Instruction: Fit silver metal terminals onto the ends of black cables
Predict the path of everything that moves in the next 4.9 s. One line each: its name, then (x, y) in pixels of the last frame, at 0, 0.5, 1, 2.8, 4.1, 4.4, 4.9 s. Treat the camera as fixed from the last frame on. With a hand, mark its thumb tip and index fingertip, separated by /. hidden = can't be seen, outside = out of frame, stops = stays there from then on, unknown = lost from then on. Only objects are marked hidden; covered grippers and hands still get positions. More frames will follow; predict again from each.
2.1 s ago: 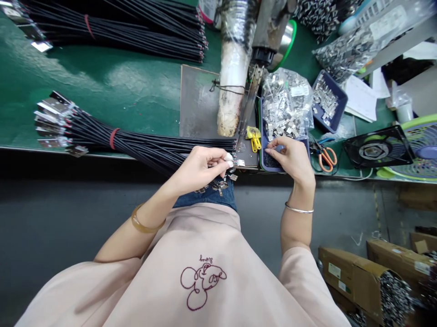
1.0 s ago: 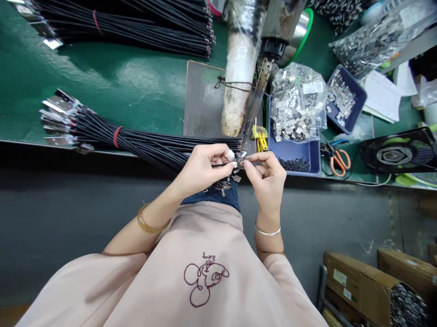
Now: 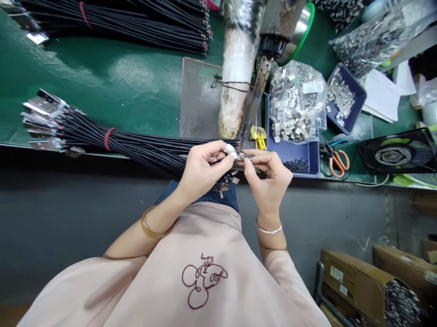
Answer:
bunch of black cables with silver terminals: (142, 153) (142, 153) (142, 153) hidden hidden (147, 109) (152, 108)
left hand: (236, 157)/(234, 161) (237, 157)/(233, 164) (222, 172)/(220, 166) unknown
right hand: (246, 160)/(247, 164) (245, 161)/(247, 165) (263, 163)/(266, 166) (185, 224)/(180, 200) (212, 164)/(198, 159) (266, 191)/(266, 175) (277, 184)/(269, 186)

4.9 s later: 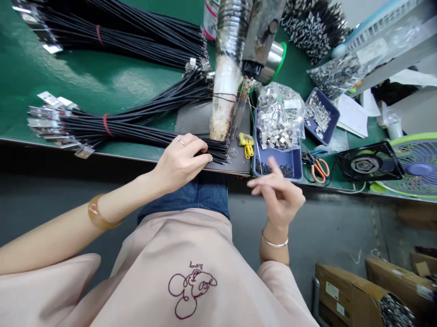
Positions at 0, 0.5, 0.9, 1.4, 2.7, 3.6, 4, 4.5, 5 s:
silver metal terminal: hidden hidden hidden (231, 166) (231, 157) stops
left hand: (209, 157)/(208, 161) (213, 162)/(214, 166) (219, 176)/(219, 179) (225, 172)/(224, 174) (226, 160)/(225, 165) (226, 161)/(224, 166) (225, 158)/(221, 165) (225, 156)/(221, 164) (226, 159)/(225, 166)
right hand: (261, 182)/(254, 184) (268, 148)/(267, 151) (267, 154)/(268, 159) (236, 171)/(233, 170) (233, 170)/(231, 171) stops

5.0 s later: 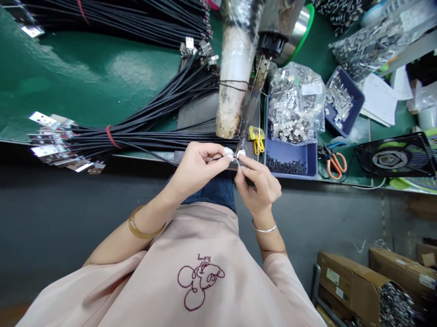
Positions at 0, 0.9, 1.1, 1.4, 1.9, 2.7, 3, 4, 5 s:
silver metal terminal: (241, 153) (241, 153) (240, 156) (240, 155) (240, 156) (239, 159) (237, 162) (236, 158) (239, 167)
left hand: (234, 159)/(233, 166) (232, 157)/(232, 162) (232, 159)/(231, 166) (232, 158)/(234, 162) (233, 160)/(235, 164) (234, 161)/(231, 162) (231, 164)/(230, 162) (233, 159)/(231, 159) (228, 173)/(230, 172)
right hand: (239, 169)/(237, 171) (242, 163)/(241, 166) (242, 163)/(242, 167) (242, 163)/(241, 167) (242, 163)/(241, 168) (242, 166)/(241, 170) (240, 166)/(242, 170) (239, 162)/(239, 165) (244, 165)/(247, 168)

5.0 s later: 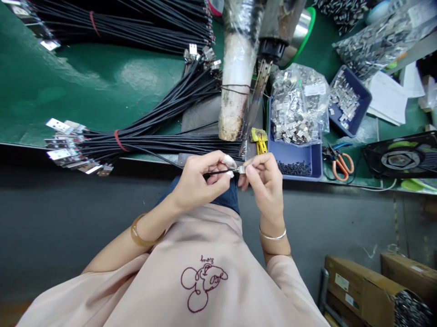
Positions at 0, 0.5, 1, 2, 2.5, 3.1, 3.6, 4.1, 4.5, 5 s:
silver metal terminal: (241, 169) (239, 167) (236, 175) (242, 169) (242, 170) (240, 171) (240, 172) (241, 168) (242, 163) (240, 159)
left hand: (230, 175)/(233, 174) (230, 173)/(228, 178) (227, 182)/(225, 184) (236, 172)/(231, 172) (235, 174)/(229, 178) (233, 176)/(228, 178) (231, 177)/(227, 179) (233, 169)/(235, 174) (234, 163)/(236, 168) (235, 158)/(233, 164)
right hand: (246, 167)/(250, 170) (249, 176)/(247, 172) (266, 170)/(265, 174) (249, 168)/(246, 171) (247, 165)/(243, 175) (245, 166)/(243, 176) (239, 168)/(241, 179) (272, 173)/(276, 167) (244, 168)/(245, 172) (242, 159)/(245, 165)

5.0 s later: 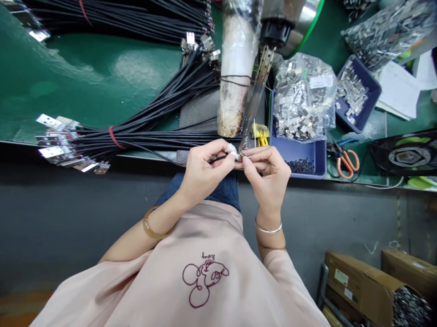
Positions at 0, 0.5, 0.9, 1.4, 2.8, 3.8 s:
left hand: (234, 155)/(233, 161) (234, 160)/(233, 166) (226, 176)/(229, 179) (216, 154)/(216, 161) (238, 164)/(241, 168) (233, 165)/(233, 168)
right hand: (243, 157)/(245, 163) (243, 163)/(245, 167) (312, 166)/(315, 161) (286, 143)/(288, 145) (251, 169)/(251, 170) (248, 169)/(248, 168)

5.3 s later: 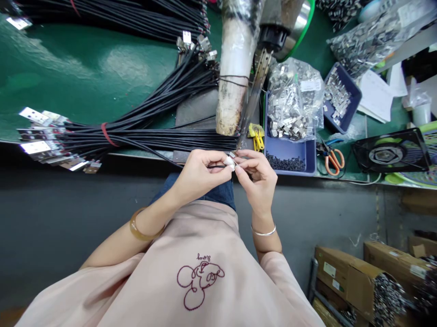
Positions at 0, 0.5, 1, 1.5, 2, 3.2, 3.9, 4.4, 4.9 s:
silver metal terminal: (234, 157) (234, 158) (239, 153) (242, 147) (241, 152) (241, 153) (240, 152) (240, 158) (244, 177)
left hand: (233, 169)/(232, 173) (230, 169)/(228, 172) (233, 158)/(233, 164) (232, 152)/(234, 160) (232, 157)/(234, 164) (232, 157)/(235, 161) (232, 156)/(234, 161) (233, 160)/(236, 166) (234, 176)/(232, 187)
right hand: (237, 167)/(237, 169) (237, 172)/(233, 169) (242, 166)/(241, 167) (240, 163)/(237, 163) (241, 164)/(240, 165) (242, 161)/(241, 165) (242, 157)/(240, 162) (241, 165)/(241, 170) (250, 165)/(254, 168)

